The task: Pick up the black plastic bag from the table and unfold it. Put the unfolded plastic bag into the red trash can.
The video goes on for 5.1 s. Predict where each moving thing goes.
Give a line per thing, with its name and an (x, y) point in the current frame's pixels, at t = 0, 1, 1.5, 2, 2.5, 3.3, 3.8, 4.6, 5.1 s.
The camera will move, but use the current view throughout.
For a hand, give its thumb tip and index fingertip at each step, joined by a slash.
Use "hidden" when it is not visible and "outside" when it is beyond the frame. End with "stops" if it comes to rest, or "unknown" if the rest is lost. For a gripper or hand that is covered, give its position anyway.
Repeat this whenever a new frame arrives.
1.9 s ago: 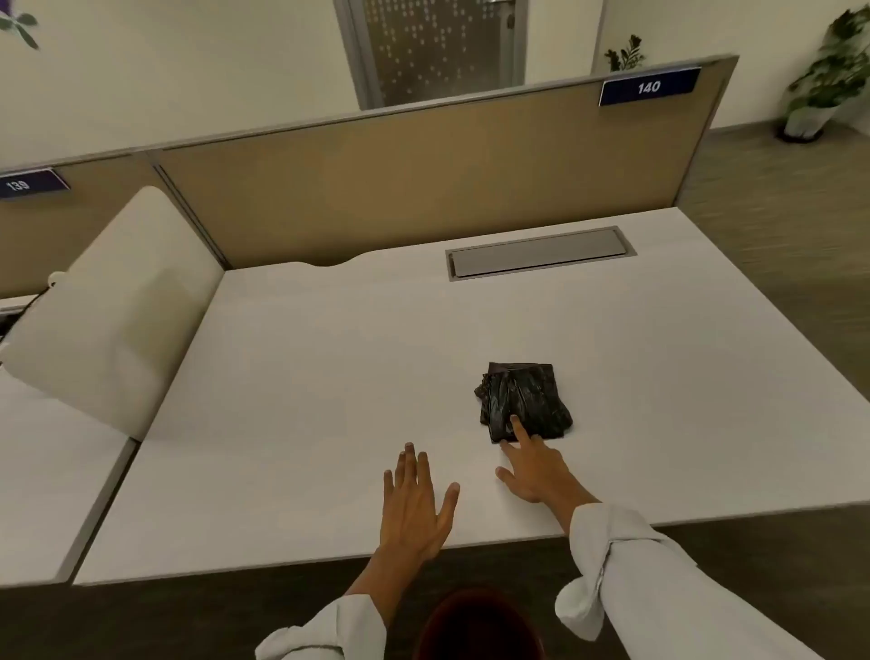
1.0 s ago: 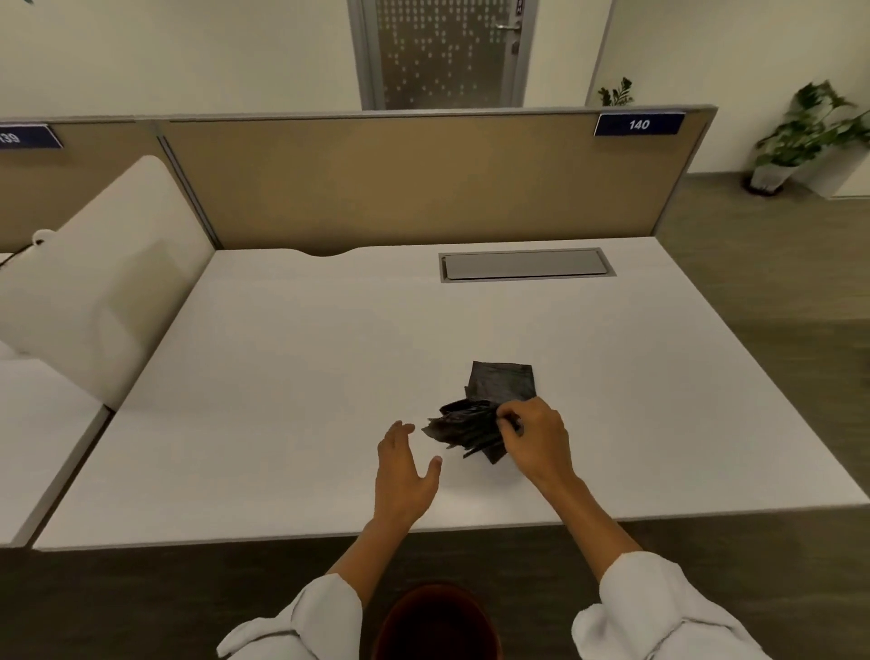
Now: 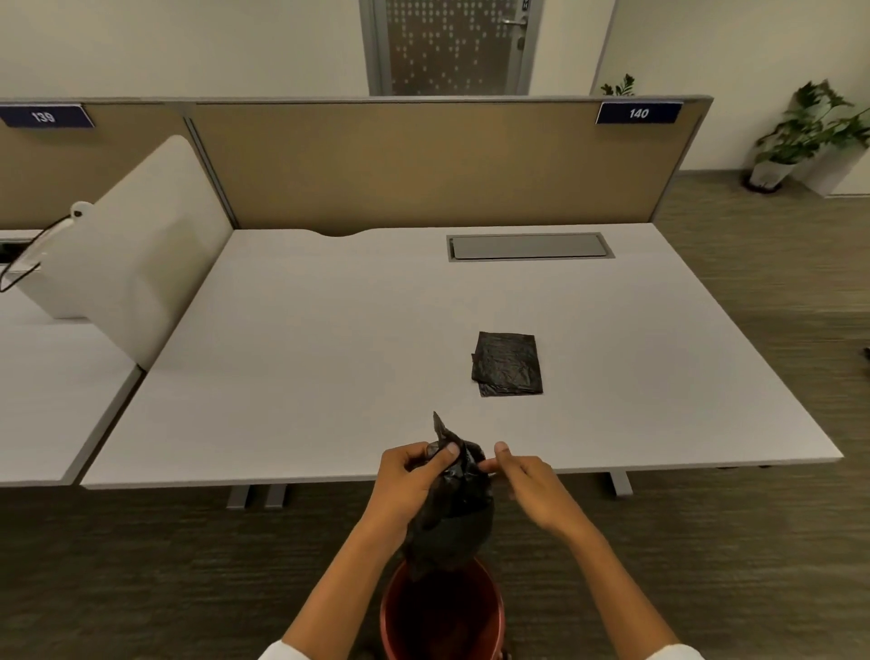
black plastic bag: (450, 506) (468, 545) (466, 551) (470, 565) (461, 556) (449, 577) (458, 580) (463, 571) (469, 581)
left hand: (459, 447)/(461, 458) (448, 473)/(427, 498) (410, 510)/(436, 520) (497, 524)/(478, 521) (453, 498)/(450, 493) (433, 499)/(430, 468) (399, 482)/(387, 496) (434, 549)/(417, 536) (430, 588)/(386, 519)
right hand: (496, 442)/(472, 461) (519, 482)/(508, 471) (530, 485)/(522, 490) (485, 504)/(492, 476) (493, 510)/(495, 455) (531, 504)/(512, 482) (495, 543)/(504, 499) (515, 544)/(528, 495) (540, 512)/(532, 502)

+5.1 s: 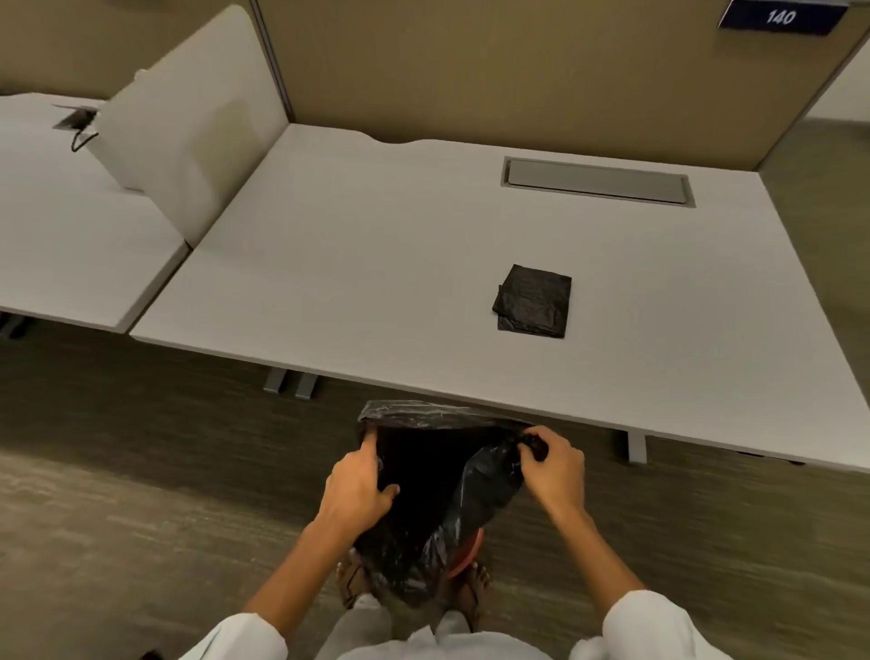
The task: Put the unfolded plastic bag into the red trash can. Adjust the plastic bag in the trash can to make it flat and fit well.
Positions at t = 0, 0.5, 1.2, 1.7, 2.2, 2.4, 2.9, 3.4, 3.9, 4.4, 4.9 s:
black plastic bag: (438, 490) (429, 491) (393, 486) (410, 496) (420, 514) (421, 506) (432, 489) (428, 502) (426, 522) stops
left hand: (398, 486)/(371, 418) (395, 502)/(376, 453) (335, 496)/(337, 445) (372, 507)/(361, 457) (385, 495)/(380, 478) (373, 498)/(379, 476) (390, 477)/(391, 460) (380, 501)/(383, 495) (361, 555)/(370, 532) (363, 548)/(380, 539) (365, 529)/(384, 525)
right hand: (522, 447)/(516, 436) (461, 474)/(507, 418) (457, 487)/(464, 457) (453, 496)/(477, 468) (464, 494)/(466, 474) (464, 499)/(466, 463) (474, 500)/(470, 467) (479, 525)/(479, 518) (467, 579)/(475, 563) (463, 589)/(461, 580) (459, 584)/(457, 582)

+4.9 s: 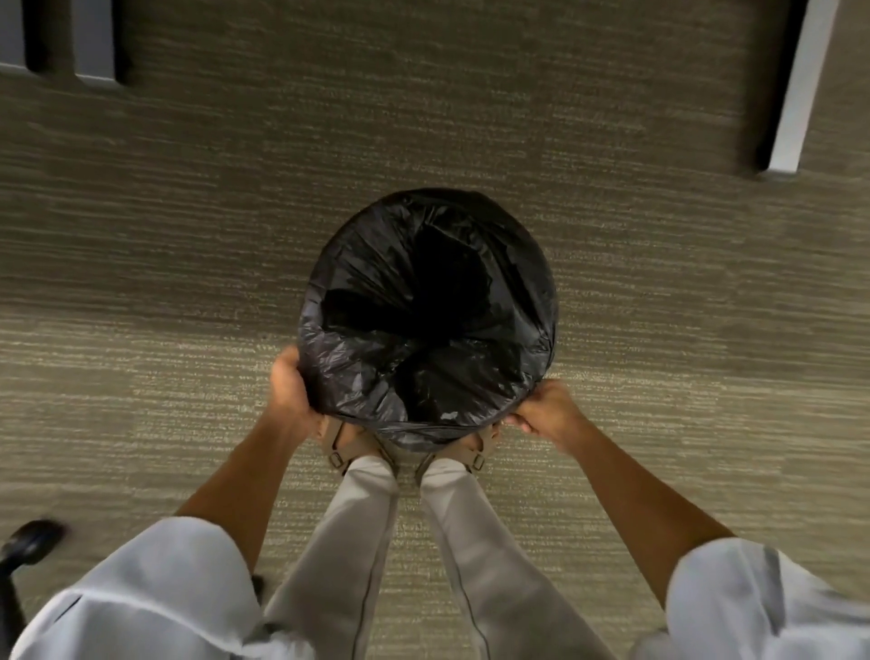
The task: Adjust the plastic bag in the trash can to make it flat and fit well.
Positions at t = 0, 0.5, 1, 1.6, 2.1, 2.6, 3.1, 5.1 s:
black plastic bag: (428, 318) (434, 314) (436, 302) (438, 301) (439, 300) (436, 305) (435, 301) hidden
left hand: (310, 348)/(348, 337) (333, 414)/(351, 376) (315, 366)/(324, 356) (312, 324)/(328, 326) (302, 281)/(325, 289) (333, 257)/(352, 268) (330, 245)/(339, 251) unknown
right hand: (505, 410)/(502, 408) (498, 429)/(495, 406) (533, 372)/(518, 360) (549, 337)/(532, 340) (572, 236)/(560, 234) (528, 231)/(512, 237) (526, 224)/(515, 234) unknown

